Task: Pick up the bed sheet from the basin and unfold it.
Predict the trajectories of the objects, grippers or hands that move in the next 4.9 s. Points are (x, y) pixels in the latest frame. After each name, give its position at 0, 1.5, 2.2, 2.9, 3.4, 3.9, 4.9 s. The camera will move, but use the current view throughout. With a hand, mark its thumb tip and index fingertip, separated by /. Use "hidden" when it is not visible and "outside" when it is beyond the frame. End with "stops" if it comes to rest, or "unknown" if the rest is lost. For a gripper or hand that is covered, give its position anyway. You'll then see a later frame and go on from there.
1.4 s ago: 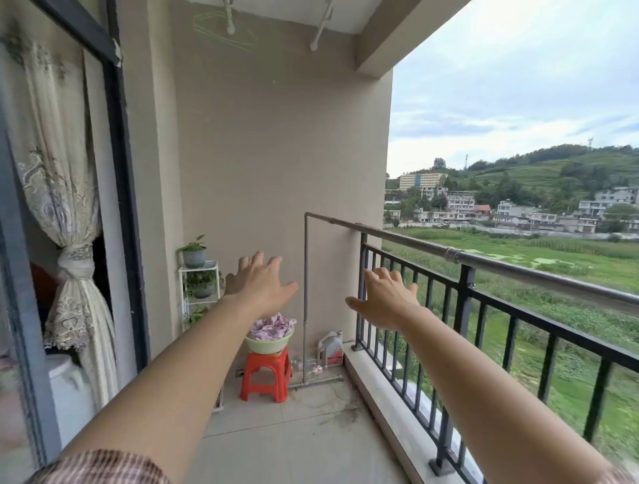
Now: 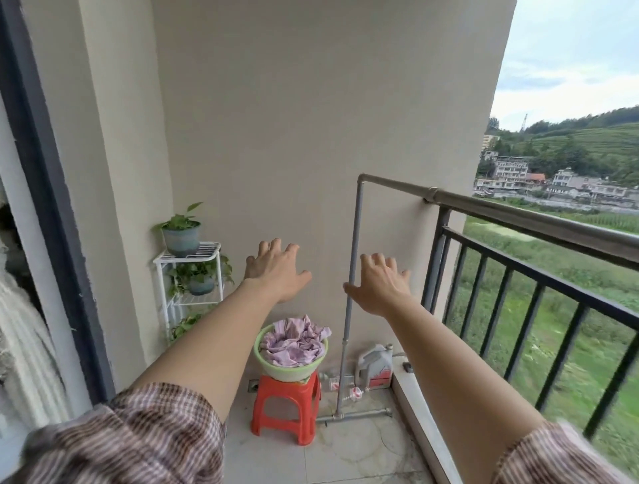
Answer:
pink patterned bed sheet: (293, 342) (293, 342) (295, 341) (299, 264) (296, 270) (293, 276) (288, 258)
left hand: (307, 268)/(295, 243) (298, 313)/(297, 311) (302, 323)/(304, 323) (296, 250)/(294, 253) (296, 256)/(295, 258) (276, 231)/(275, 226) (280, 205)/(281, 209)
right hand: (344, 283)/(363, 262) (311, 319)/(317, 319) (322, 323)/(321, 325) (314, 233)/(315, 235) (303, 245)/(300, 241) (322, 292)/(320, 297) (315, 279)/(317, 281)

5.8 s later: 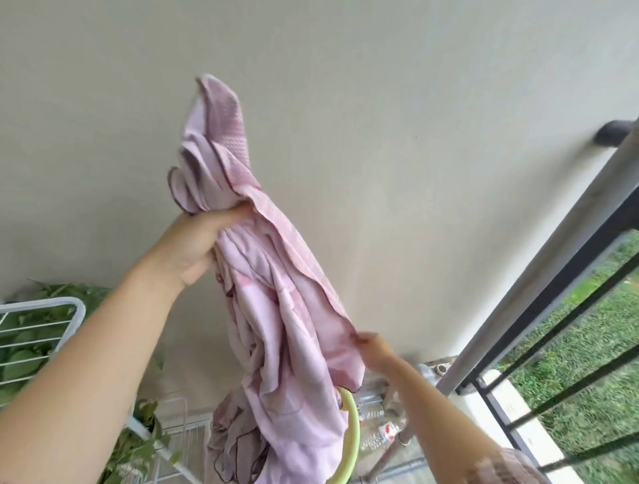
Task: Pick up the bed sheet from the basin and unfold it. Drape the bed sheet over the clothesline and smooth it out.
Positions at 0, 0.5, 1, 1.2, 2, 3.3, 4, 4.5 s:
pink patterned bed sheet: (280, 319) (310, 318) (297, 316) (293, 318) (301, 311) outside hidden hidden
left hand: (257, 211)/(263, 203) (310, 245)/(305, 221) (302, 213)/(292, 194) (273, 209)/(264, 188) (334, 227)/(331, 208) unknown
right hand: (354, 338)/(351, 352) (328, 198)/(326, 177) (330, 326)/(346, 324) (367, 305)/(356, 308) (298, 250)/(307, 233) unknown

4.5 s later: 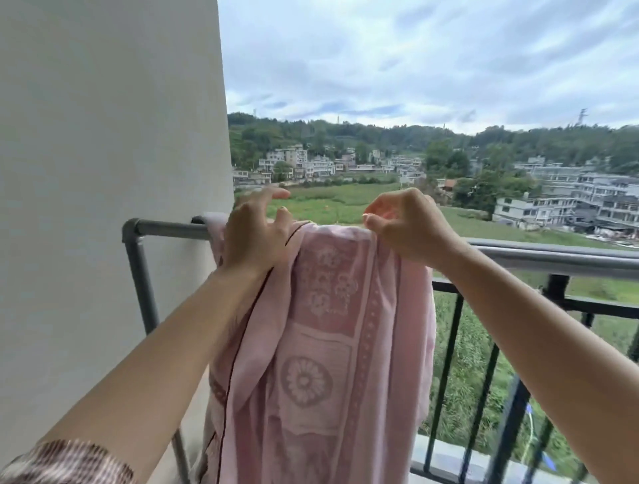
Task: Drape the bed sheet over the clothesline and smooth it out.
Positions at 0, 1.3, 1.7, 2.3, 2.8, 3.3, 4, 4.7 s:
pink patterned bed sheet: (324, 349) (353, 295) (365, 377) (345, 402) (350, 370) (348, 392) (632, 436) outside
left hand: (282, 205)/(286, 193) (359, 122)/(341, 123) (324, 222)/(312, 210) (285, 275)/(283, 297) (210, 208)/(211, 217) (371, 257)/(362, 221) outside/(618, 238) outside
right hand: (367, 214)/(363, 214) (397, 152)/(418, 152) (436, 228)/(434, 221) (346, 272)/(352, 289) (583, 209)/(567, 222) (484, 293)/(492, 299) outside outside

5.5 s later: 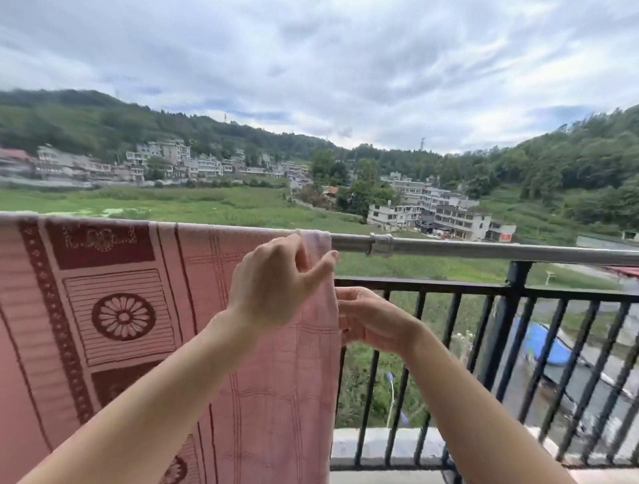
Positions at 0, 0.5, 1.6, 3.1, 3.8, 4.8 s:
pink patterned bed sheet: (150, 334) (145, 358) (467, 349) outside outside outside
left hand: (332, 252)/(306, 261) (292, 247)/(302, 260) (521, 241)/(522, 250) outside outside (610, 268)/(584, 245)
right hand: (319, 308)/(303, 308) (298, 272)/(296, 279) (482, 219)/(482, 221) (608, 266)/(612, 271) outside outside

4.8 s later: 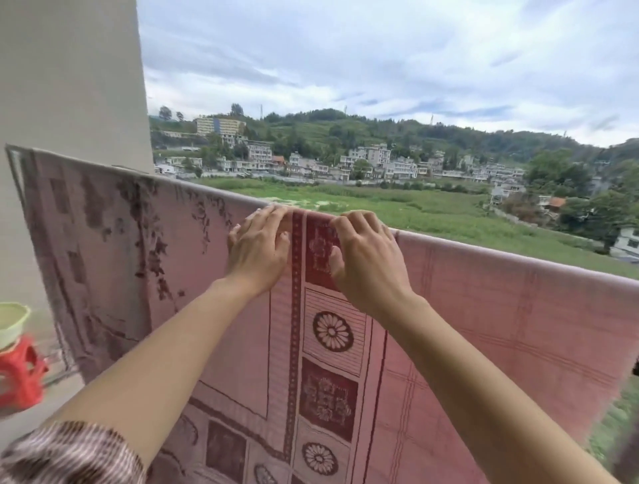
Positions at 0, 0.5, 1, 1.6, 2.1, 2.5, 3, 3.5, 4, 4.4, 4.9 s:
pink patterned bed sheet: (265, 334) (132, 263) (104, 233) (96, 223) (82, 218) (61, 214) (66, 204) (39, 187) (27, 182) (11, 181) (5, 180)
left hand: (285, 228)/(284, 205) (99, 218)/(103, 207) (76, 188)/(77, 176) (101, 167)/(108, 164) (62, 149)/(68, 152) (52, 163)/(59, 154) (22, 170)/(22, 176) (0, 133)/(15, 138) (15, 137)/(16, 134) (6, 155)/(8, 156) outside
right hand: (334, 247)/(334, 220) (146, 213)/(150, 198) (109, 173)/(116, 166) (132, 159)/(136, 180) (141, 164)/(132, 181) (72, 151)/(82, 153) (27, 148)/(39, 145) (36, 140)/(41, 146) (17, 139)/(26, 146) (8, 137)/(15, 136) (0, 141)/(2, 145)

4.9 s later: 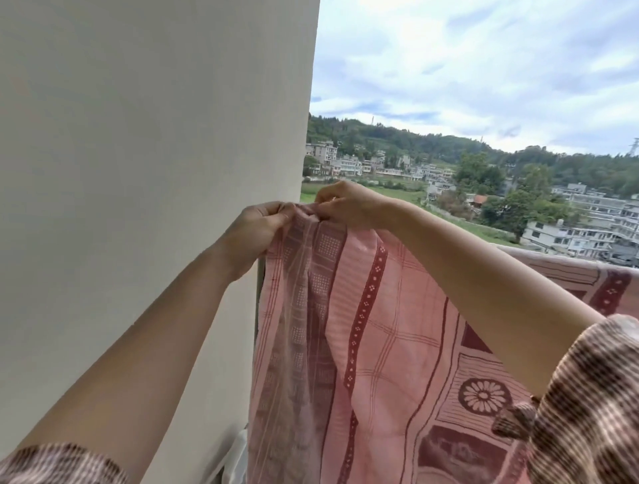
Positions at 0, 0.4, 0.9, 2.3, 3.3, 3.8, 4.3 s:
pink patterned bed sheet: (409, 349) (376, 321) (376, 330) outside outside outside hidden
left hand: (296, 206)/(313, 214) (290, 185)/(298, 199) (207, 204)/(217, 219) outside unknown
right hand: (306, 208)/(316, 221) (322, 179)/(324, 185) (297, 212)/(306, 216) unknown

